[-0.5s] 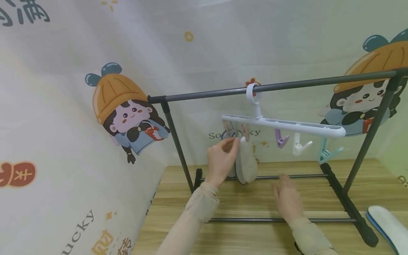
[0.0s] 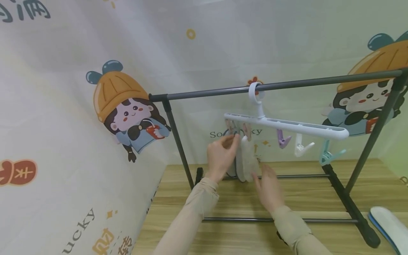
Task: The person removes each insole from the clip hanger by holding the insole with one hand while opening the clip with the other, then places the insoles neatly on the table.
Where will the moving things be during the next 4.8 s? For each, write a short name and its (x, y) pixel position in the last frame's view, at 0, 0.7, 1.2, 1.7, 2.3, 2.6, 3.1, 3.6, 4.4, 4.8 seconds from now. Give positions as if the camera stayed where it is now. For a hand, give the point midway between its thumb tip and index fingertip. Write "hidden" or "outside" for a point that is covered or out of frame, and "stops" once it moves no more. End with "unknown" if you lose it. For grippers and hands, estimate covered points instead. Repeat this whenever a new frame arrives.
light gray insole: (249, 160) (246, 156) (247, 154) (244, 155) (247, 157) (248, 158) (239, 176) (238, 177) (238, 172) (237, 173)
white clip hanger: (275, 124) (275, 124) (275, 124) (275, 124) (276, 124) (277, 124) (280, 133) (281, 132) (277, 123) (273, 123)
left hand: (230, 135) (229, 134) (229, 134) (229, 135) (237, 134) (241, 133) (241, 142) (241, 143) (239, 143) (237, 143)
right hand: (249, 165) (240, 157) (240, 157) (240, 158) (241, 160) (241, 162) (239, 170) stops

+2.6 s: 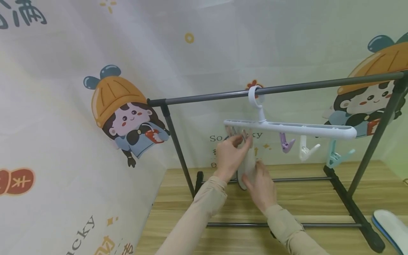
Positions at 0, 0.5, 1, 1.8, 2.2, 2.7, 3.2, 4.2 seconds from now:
light gray insole: (249, 164) (246, 175) (245, 175) (245, 171) (244, 172) (247, 173) (253, 187) (291, 196)
white clip hanger: (278, 127) (280, 137) (281, 136) (277, 127) (273, 127) (272, 128) (274, 129) (268, 127)
left hand: (241, 137) (242, 146) (242, 147) (240, 147) (237, 147) (237, 148) (236, 148) (235, 145)
right hand: (242, 165) (239, 174) (239, 175) (238, 175) (238, 176) (242, 177) (250, 185) (285, 193)

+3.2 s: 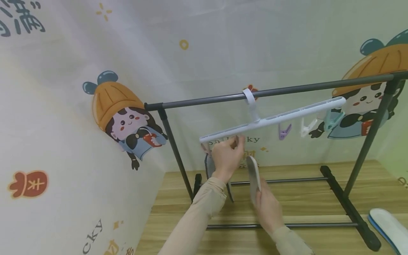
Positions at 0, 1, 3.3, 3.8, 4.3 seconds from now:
light gray insole: (254, 180) (290, 184) hidden hidden hidden
left hand: (234, 143) (234, 141) (233, 157) (231, 157) (229, 156)
right hand: (250, 180) (284, 184) unknown

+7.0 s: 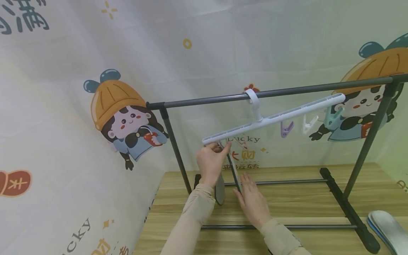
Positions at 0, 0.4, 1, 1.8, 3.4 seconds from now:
dark gray insole: (234, 174) (234, 174) (233, 172) (244, 182) (309, 192)
white clip hanger: (271, 120) (269, 119) (268, 120) (262, 119) (260, 122)
left hand: (222, 144) (222, 146) (221, 148) (219, 147) (222, 164)
right hand: (231, 178) (230, 178) (233, 178) (243, 187) (308, 193)

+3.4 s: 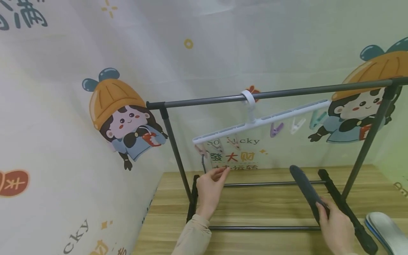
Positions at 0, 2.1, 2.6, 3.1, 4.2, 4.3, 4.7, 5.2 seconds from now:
dark gray insole: (309, 193) hidden hidden (375, 228) stops
dark gray insole: (206, 165) (206, 165) (206, 165) (206, 165) (206, 165) (206, 165) (206, 165) (208, 180)
left hand: (222, 165) (219, 167) (220, 169) (220, 170) (193, 161) (192, 159) (192, 152) (198, 151)

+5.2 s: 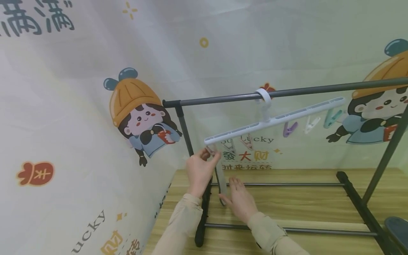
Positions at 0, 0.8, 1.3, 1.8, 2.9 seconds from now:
white clip hanger: (275, 121) (275, 121) (274, 122) (273, 122) (266, 125)
right hand: (219, 181) (219, 183) (223, 183) (229, 185) unknown

